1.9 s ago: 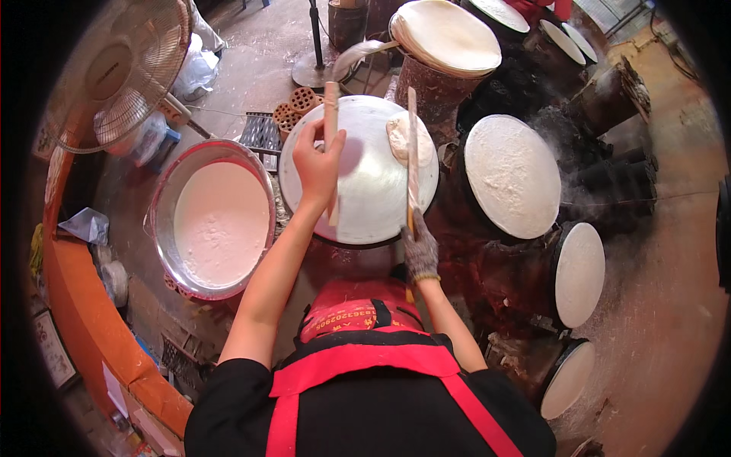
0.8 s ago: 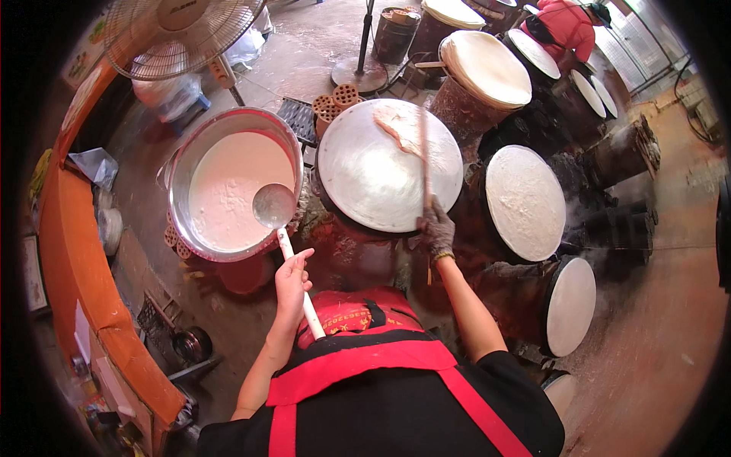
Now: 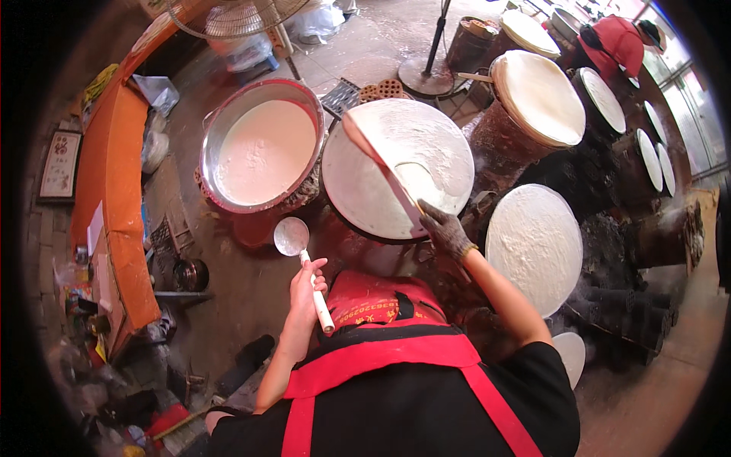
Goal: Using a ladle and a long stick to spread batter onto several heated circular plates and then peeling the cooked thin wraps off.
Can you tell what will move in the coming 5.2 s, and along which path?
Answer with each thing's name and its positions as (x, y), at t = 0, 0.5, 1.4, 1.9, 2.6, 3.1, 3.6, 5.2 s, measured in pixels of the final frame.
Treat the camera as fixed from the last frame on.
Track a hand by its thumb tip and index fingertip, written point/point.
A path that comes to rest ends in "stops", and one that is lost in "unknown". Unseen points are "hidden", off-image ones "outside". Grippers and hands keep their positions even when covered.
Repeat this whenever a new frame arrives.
metal ladle with a pale handle: (304, 258) (292, 278) (283, 241) (224, 263) (234, 264) (270, 265) (309, 264) (338, 235)
long flat wooden spreading stick: (400, 189) (397, 179) (408, 244) (330, 155) (361, 225) (399, 236) (397, 231) (412, 205)
left hand: (308, 260)/(320, 260) (294, 281)/(309, 276) (281, 246)/(291, 259) (232, 282)/(241, 276) (237, 279)/(247, 289) (284, 288)/(294, 283) (320, 283)/(332, 283) (341, 255)/(341, 257)
right hand: (426, 220)/(424, 210) (441, 214)/(432, 203) (444, 313)/(437, 296) (323, 172)/(318, 175) (371, 220)/(362, 220) (392, 248)/(384, 253) (412, 267)/(409, 262) (419, 253)/(427, 241)

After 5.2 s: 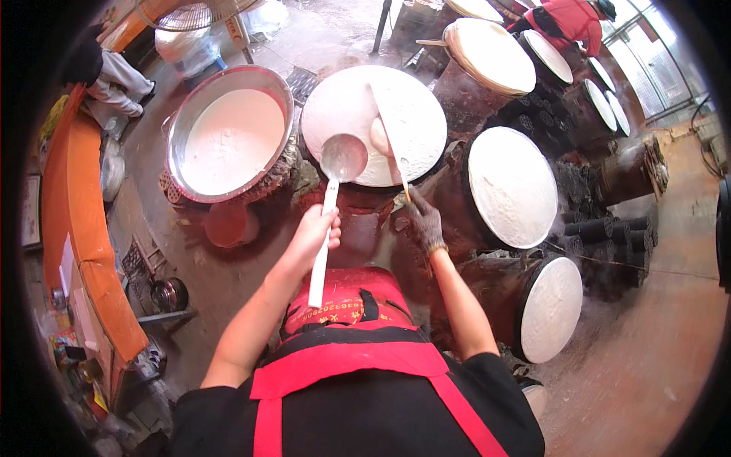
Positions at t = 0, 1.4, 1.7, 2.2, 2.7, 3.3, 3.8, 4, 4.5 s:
metal ladle with a pale handle: (332, 189) (284, 289) (289, 299) (291, 292) (288, 293) (367, 299) (447, 353) (461, 358) (464, 384)
long flat wooden spreading stick: (394, 158) (275, 310) (276, 325) (276, 318) (262, 307) (505, 343) (526, 372) (504, 448) hidden
thin round cooked wrap: (535, 400) (535, 400) (535, 400) (535, 400) (535, 400) (535, 400) (468, 403) (477, 407) outside
left hand: (339, 208)/(339, 211) (300, 302)/(300, 301) (304, 309)/(304, 306) (307, 301)/(307, 298) (303, 308)/(304, 305) (353, 305)/(358, 308) (432, 357)/(433, 357) (448, 358)/(447, 360) (461, 380)/(454, 386)
right hand: (410, 202)/(414, 190) (378, 234)/(377, 232) (381, 212)/(378, 209) (384, 201)/(387, 197) (332, 316)/(321, 292) (452, 376)/(452, 376) (497, 389)/(495, 393) (502, 440)/(492, 443) unknown

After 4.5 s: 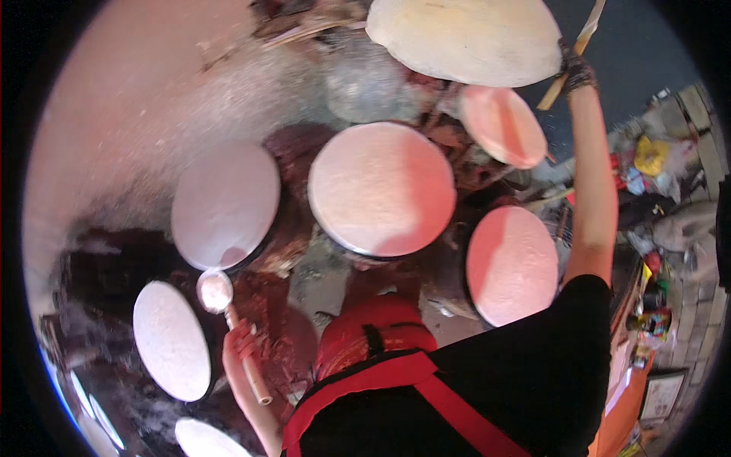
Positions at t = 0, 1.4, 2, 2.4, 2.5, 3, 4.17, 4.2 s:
metal ladle with a pale handle: (232, 320) outside outside outside outside outside outside outside
long flat wooden spreading stick: (578, 48) (273, 422) outside outside outside outside (249, 397) (245, 383)
left hand: (234, 328)/(241, 320) outside outside outside outside outside outside outside
right hand: (558, 39)/(556, 48) (320, 395)/(312, 393) outside outside outside outside (299, 384)/(283, 382) (300, 374)/(286, 370)

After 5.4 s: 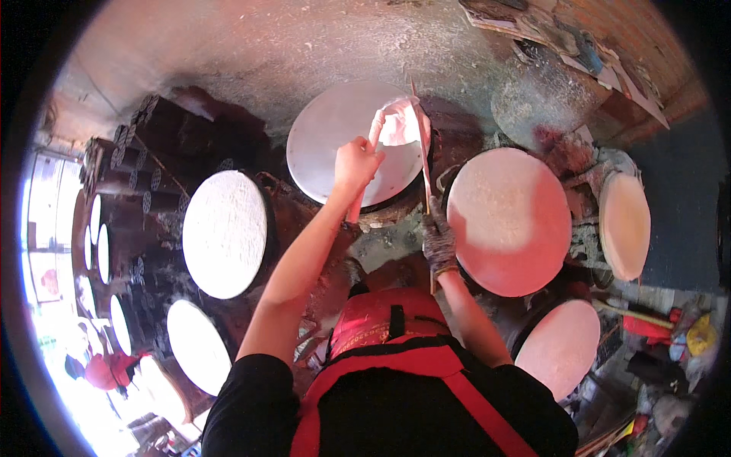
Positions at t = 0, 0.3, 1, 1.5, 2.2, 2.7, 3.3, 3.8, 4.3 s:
metal ladle with a pale handle: (376, 134) (347, 88) (250, 178) (257, 210) (268, 227) (267, 235) (286, 270) (274, 250) (225, 315)
long flat wooden spreading stick: (426, 177) (406, 151) (369, 147) (389, 166) (371, 150) (395, 131) (355, 160) (366, 197) (285, 175)
left hand: (378, 156)/(370, 151) (353, 109)/(350, 108) (267, 208)/(263, 224) (263, 234)/(277, 234) (283, 242)/(288, 255) (283, 246)/(296, 255) (311, 282)/(313, 297) (286, 274)/(288, 284) (237, 336)/(249, 346)
right hand: (425, 218)/(434, 198) (397, 177)/(408, 161) (358, 156)/(372, 144) (377, 191)/(387, 177) (385, 173)/(385, 161) (406, 149)/(402, 139) (404, 174)/(394, 167) (408, 242)/(405, 228) (292, 194)/(288, 190)

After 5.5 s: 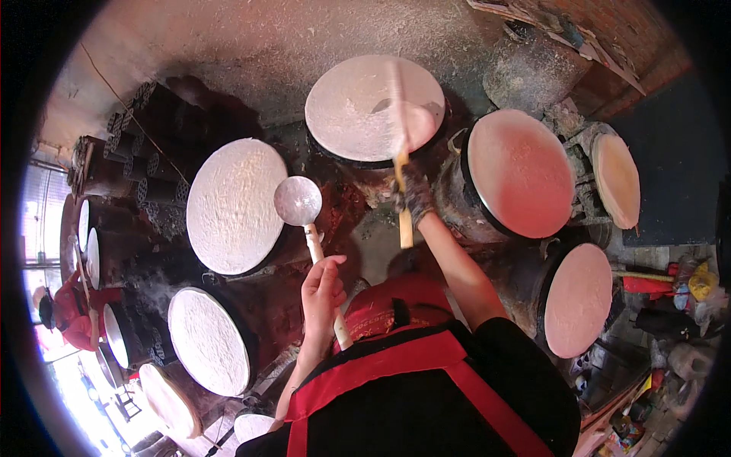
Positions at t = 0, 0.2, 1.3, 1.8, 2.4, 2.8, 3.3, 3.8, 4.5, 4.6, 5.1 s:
metal ladle with a pale handle: (312, 236) (329, 221) (344, 201) (344, 156) (321, 190) (328, 235) (429, 242) (538, 193) (561, 186) (555, 180) (557, 126)
long flat wooden spreading stick: (401, 154) (396, 163) (400, 132) (427, 148) (380, 175) (438, 158) (516, 136) (680, 198) (625, 221) (608, 232) (552, 213)
thin round cooked wrap: (521, 174) (521, 174) (521, 174) (521, 174) (521, 174) (521, 174) (514, 167) (641, 161) (619, 179) stops
left hand: (326, 264)/(339, 259) (330, 248)/(336, 234) (355, 222)/(358, 221) (354, 169)/(353, 173) (316, 211)/(314, 213) (328, 252)/(328, 255) (421, 262)/(432, 260) (529, 212)/(537, 212) (560, 205)/(554, 201) (550, 197)/(546, 191) (536, 148)/(539, 138)
right hand: (400, 173)/(397, 180) (414, 186)/(411, 191) (412, 157)/(414, 144) (422, 191)/(423, 179) (406, 224)/(407, 204) (472, 230)/(482, 220) (532, 161)/(536, 163) (662, 188)/(661, 193) (620, 228)/(613, 227) (609, 233)/(601, 230) (527, 245)/(544, 234)

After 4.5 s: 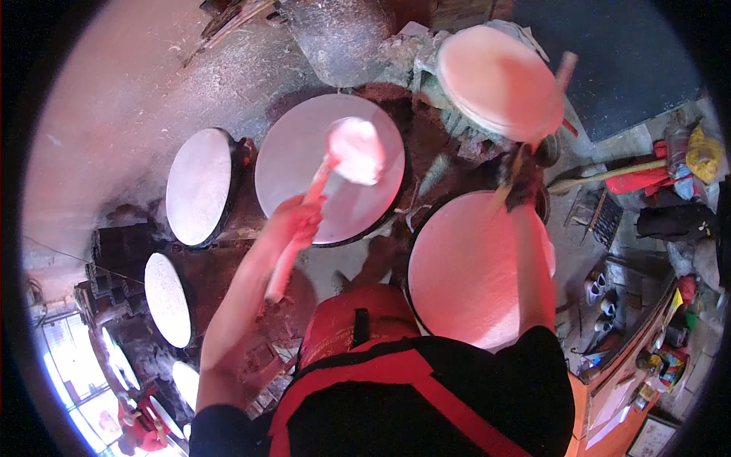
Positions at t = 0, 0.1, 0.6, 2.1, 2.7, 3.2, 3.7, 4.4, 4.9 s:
metal ladle with a pale handle: (320, 179) (335, 165) (301, 107) (261, 289) (268, 311) (273, 331) (270, 322) (236, 315) (226, 339)
long flat wooden spreading stick: (532, 137) (502, 167) (384, 191) (326, 185) (332, 191) (334, 187) (359, 216) (357, 236) (273, 213)
left hand: (320, 206)/(327, 198) (329, 193)/(333, 183) (290, 150)/(289, 136) (258, 289)/(269, 287) (268, 309)/(272, 310) (271, 327)/(276, 327) (267, 319)/(276, 318) (233, 314)/(244, 320) (229, 342)/(232, 347)
right hand: (527, 151)/(517, 153) (503, 168)/(490, 169) (367, 242)/(382, 221) (342, 207)/(343, 190) (372, 216)/(365, 204) (379, 198)/(372, 194) (411, 247)/(400, 239) (339, 292)/(344, 278) (274, 230)/(275, 216)

